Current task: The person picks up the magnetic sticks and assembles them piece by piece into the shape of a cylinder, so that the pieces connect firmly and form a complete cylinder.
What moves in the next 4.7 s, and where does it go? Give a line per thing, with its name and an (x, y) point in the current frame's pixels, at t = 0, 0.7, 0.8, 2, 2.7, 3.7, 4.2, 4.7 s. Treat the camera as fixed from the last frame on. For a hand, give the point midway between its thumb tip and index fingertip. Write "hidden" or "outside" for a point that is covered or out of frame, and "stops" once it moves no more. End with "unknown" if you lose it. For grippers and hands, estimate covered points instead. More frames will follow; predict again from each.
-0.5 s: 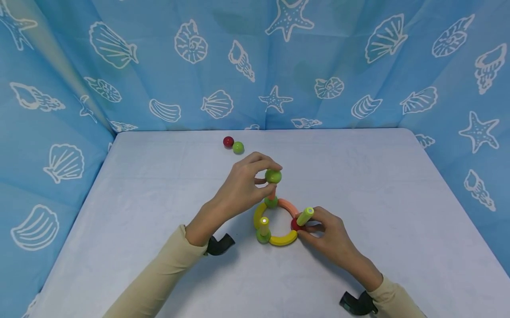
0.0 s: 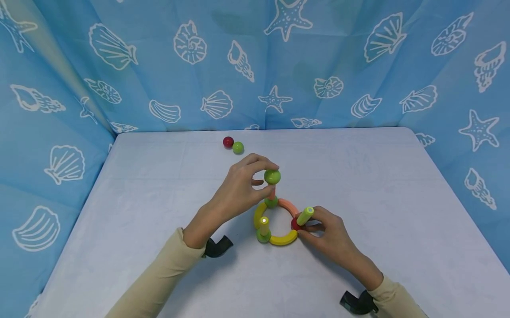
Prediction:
left hand: (279, 179) (262, 186) (261, 191) (238, 210) (222, 184) (222, 160) (226, 152) (231, 147)

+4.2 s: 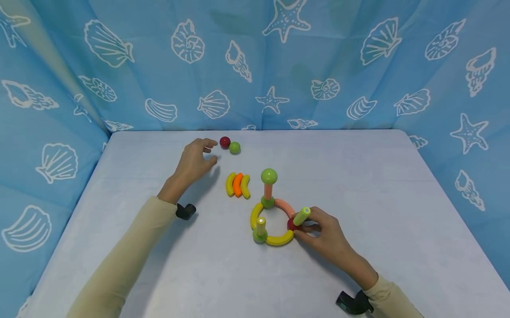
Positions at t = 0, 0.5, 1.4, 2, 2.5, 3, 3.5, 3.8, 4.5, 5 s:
red magnetic ball: (225, 142) (225, 142) (226, 143) (224, 144) (220, 145) (213, 149) (209, 155) (205, 160) (204, 174) (205, 184)
green magnetic ball: (235, 148) (235, 148) (235, 148) (240, 149) (246, 150) stops
left hand: (223, 151) (228, 147) (234, 146) (233, 147) (231, 149) (225, 152) (221, 158) (218, 162) (219, 176) (219, 186)

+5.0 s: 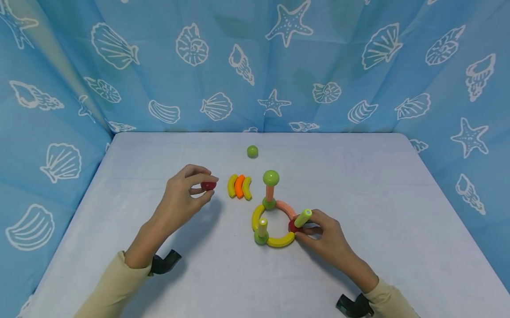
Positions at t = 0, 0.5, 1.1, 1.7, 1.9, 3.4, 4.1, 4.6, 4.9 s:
red magnetic ball: (208, 185) (211, 194) (225, 205) (245, 214) (251, 216) (264, 222) stops
left hand: (222, 187) (225, 198) (237, 208) (256, 218) (262, 221) (274, 224) (273, 222) (256, 209) (244, 198)

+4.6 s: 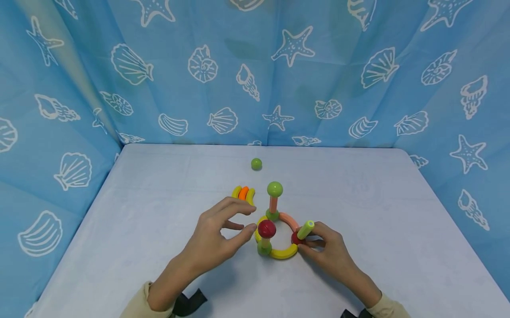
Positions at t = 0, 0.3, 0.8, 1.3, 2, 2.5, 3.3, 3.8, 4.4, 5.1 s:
yellow curved magnetic stick: (236, 193) (236, 193) (236, 193) (236, 193) (236, 195) (233, 194) (231, 194) (230, 192) (232, 194) (244, 199)
left hand: (261, 218) (249, 207) (238, 194) (238, 188) (241, 190) (240, 193) (240, 192) (239, 189) (241, 191) (253, 196)

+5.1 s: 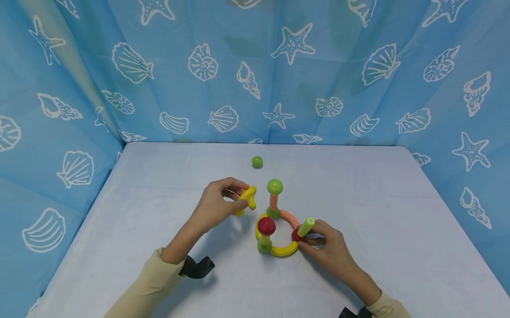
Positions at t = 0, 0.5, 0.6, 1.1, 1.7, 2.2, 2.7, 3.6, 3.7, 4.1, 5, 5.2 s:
green magnetic ball: (275, 186) (275, 186) (275, 186) (275, 186) (275, 186) (275, 186) (277, 188) (303, 193) (306, 196) (312, 204) stops
red magnetic ball: (266, 226) (266, 226) (266, 226) (266, 226) (266, 226) (266, 226) (264, 225) (263, 199) (264, 196) (271, 191) stops
yellow curved magnetic stick: (244, 197) (252, 196) (253, 197) (258, 197) (261, 199) (259, 201) (260, 202) (281, 187) (285, 187) (293, 189) stops
left hand: (253, 194) (262, 192) (262, 192) (266, 194) (267, 194) (258, 214) (267, 241) (263, 222) (264, 219) (264, 217) (281, 249) (282, 251)
right hand: (300, 235) (300, 235) (300, 235) (300, 235) (299, 235) (300, 235) (299, 237) (293, 253) (289, 254) (287, 257) (302, 223) (301, 226)

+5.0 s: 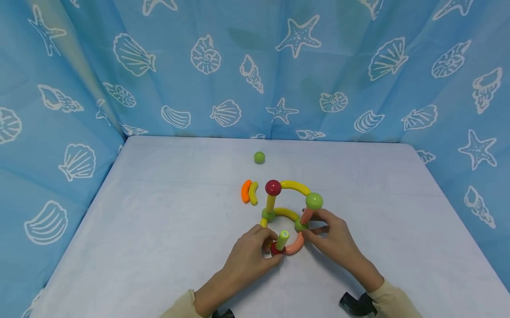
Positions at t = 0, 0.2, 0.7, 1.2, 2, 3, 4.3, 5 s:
green magnetic ball: (314, 201) (315, 201) (321, 209) (322, 216) (315, 226) stops
red magnetic ball: (273, 187) (273, 187) (284, 186) (296, 182) (305, 186) stops
yellow curved magnetic stick: (296, 185) (296, 186) (306, 190) (316, 194) (321, 203) stops
left hand: (283, 246) (284, 247) (280, 244) (274, 235) (269, 226) (232, 196) (247, 159) (263, 153)
right hand: (304, 220) (303, 223) (307, 229) (308, 236) (303, 245) stops

